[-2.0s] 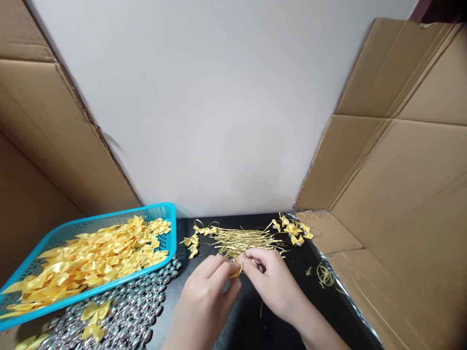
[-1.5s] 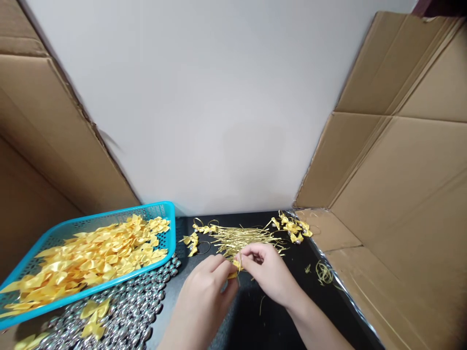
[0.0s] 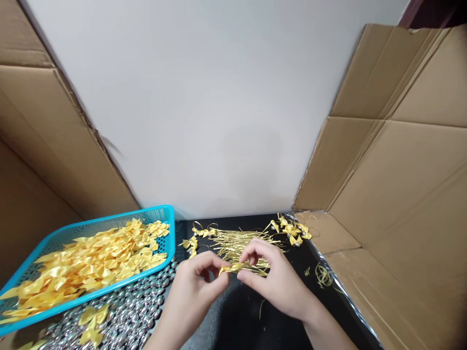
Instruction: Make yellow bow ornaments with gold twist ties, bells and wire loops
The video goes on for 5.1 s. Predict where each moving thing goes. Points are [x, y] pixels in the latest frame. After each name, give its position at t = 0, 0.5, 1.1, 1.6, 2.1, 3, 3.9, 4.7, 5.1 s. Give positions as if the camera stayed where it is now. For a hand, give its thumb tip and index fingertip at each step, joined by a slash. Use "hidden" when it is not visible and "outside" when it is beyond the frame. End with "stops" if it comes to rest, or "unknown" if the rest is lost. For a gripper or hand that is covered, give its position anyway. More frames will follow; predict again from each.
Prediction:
yellow ribbon bow with bell and gold loop: [233, 267] [234, 271] [227, 266] [226, 265] [213, 253] [199, 237] [228, 250] [231, 263] [233, 266]
left hand: [226, 272]/[231, 277] [231, 274]/[232, 283] [225, 269]/[227, 277] [218, 267]/[221, 272] [210, 254]/[213, 257] [198, 243]/[193, 245] [229, 255]/[225, 255] [227, 266]/[218, 280] [229, 270]/[221, 280]
right hand: [241, 273]/[243, 271] [249, 269]/[240, 274] [239, 261]/[236, 271] [238, 267]/[237, 276] [238, 303]/[243, 310] [233, 266]/[240, 274] [266, 225]/[271, 224] [243, 279]/[241, 290] [246, 281]/[242, 296]

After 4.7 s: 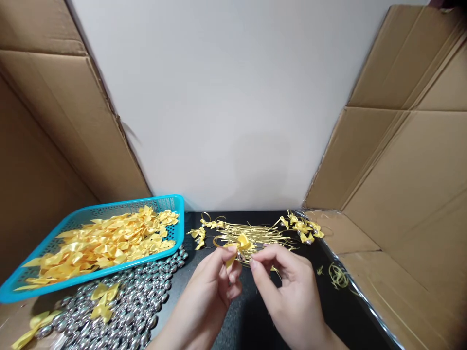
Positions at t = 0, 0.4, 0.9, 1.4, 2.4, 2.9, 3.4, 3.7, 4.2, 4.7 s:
yellow ribbon bow with bell and gold loop: [242, 245] [244, 248] [247, 252] [246, 251] [252, 255] [254, 255] [253, 255] [252, 255] [254, 258] [256, 258]
left hand: [238, 247]/[229, 261] [240, 251]/[231, 262] [242, 254]/[235, 263] [240, 252]/[239, 257] [248, 257]/[239, 267] [250, 253]/[245, 268] [252, 257]/[242, 266] [251, 257]/[243, 265] [252, 257]/[248, 263] [255, 255]/[247, 270]
right hand: [255, 262]/[252, 273] [257, 264]/[254, 278] [260, 266]/[260, 280] [257, 260]/[260, 266] [263, 266]/[268, 278] [260, 261]/[266, 274] [259, 263]/[267, 270] [262, 265]/[268, 268] [267, 269]/[275, 279] [268, 270]/[273, 280]

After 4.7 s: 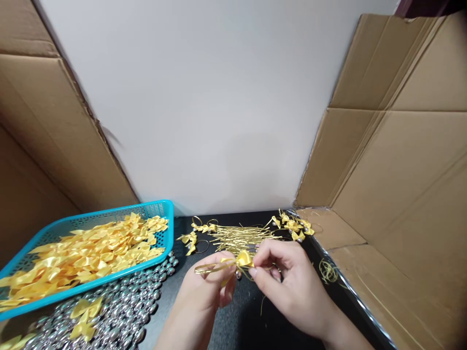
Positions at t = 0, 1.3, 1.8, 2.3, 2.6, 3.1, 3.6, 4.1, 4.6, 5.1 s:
left hand: [241, 258]/[234, 274] [239, 260]/[239, 270] [239, 263]/[238, 276] [246, 266]/[241, 279] [236, 256]/[235, 270] [236, 256]/[234, 267] [233, 256]/[228, 261] [237, 261]/[234, 264] [233, 259]/[231, 259] [234, 262]/[236, 260]
right hand: [255, 272]/[260, 282] [255, 263]/[256, 278] [257, 263]/[256, 282] [256, 262]/[253, 278] [251, 259]/[250, 272] [250, 260]/[249, 271] [251, 265]/[248, 271] [255, 267]/[251, 276] [254, 270]/[250, 273] [249, 269]/[247, 275]

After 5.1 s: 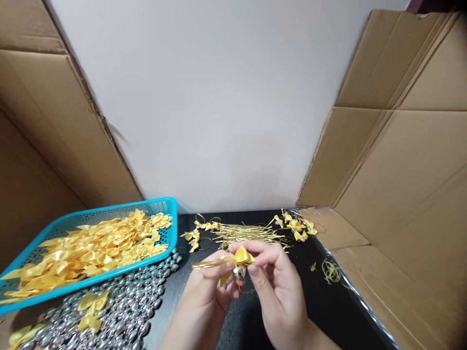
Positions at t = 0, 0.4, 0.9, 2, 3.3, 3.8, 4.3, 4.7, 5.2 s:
left hand: [239, 259]/[241, 257] [236, 261]/[238, 259] [238, 260]/[236, 259] [242, 260]/[242, 262] [247, 267]/[229, 276] [244, 261]/[232, 271] [246, 266]/[234, 267] [244, 270]/[234, 278] [248, 273]/[236, 282]

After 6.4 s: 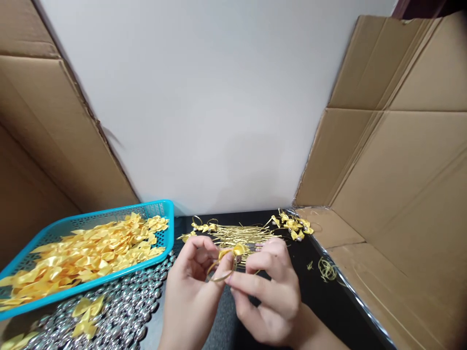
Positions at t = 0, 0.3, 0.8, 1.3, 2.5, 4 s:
yellow ribbon bow with bell and gold loop: [233, 254] [231, 256] [231, 255] [229, 253] [229, 251] [235, 244]
left hand: [233, 254]/[214, 255] [234, 256]/[217, 255] [234, 255]/[219, 250] [233, 252]/[219, 245] stops
right hand: [244, 282]/[229, 284] [246, 260]/[238, 246] [245, 254]/[241, 261] [235, 252]/[235, 256] [246, 240]/[246, 245] [236, 247]/[239, 256]

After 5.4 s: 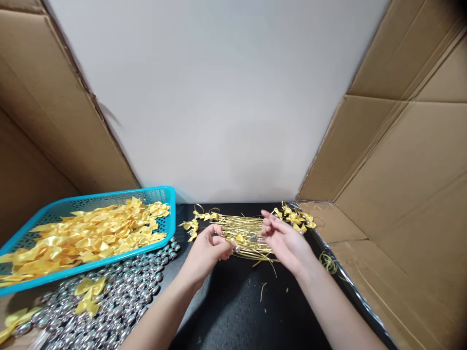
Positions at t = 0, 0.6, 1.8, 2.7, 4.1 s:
yellow ribbon bow with bell and gold loop: [238, 241] [245, 251] [246, 246] [255, 258] [251, 248]
left hand: [234, 245]/[221, 236] [245, 251]/[229, 241] [245, 250]/[228, 241] [254, 257]/[238, 250] [248, 253]/[244, 244]
right hand: [266, 218]/[266, 213] [289, 207]/[289, 207] [275, 217]/[273, 214] [291, 200]/[298, 201] [308, 208]/[310, 214]

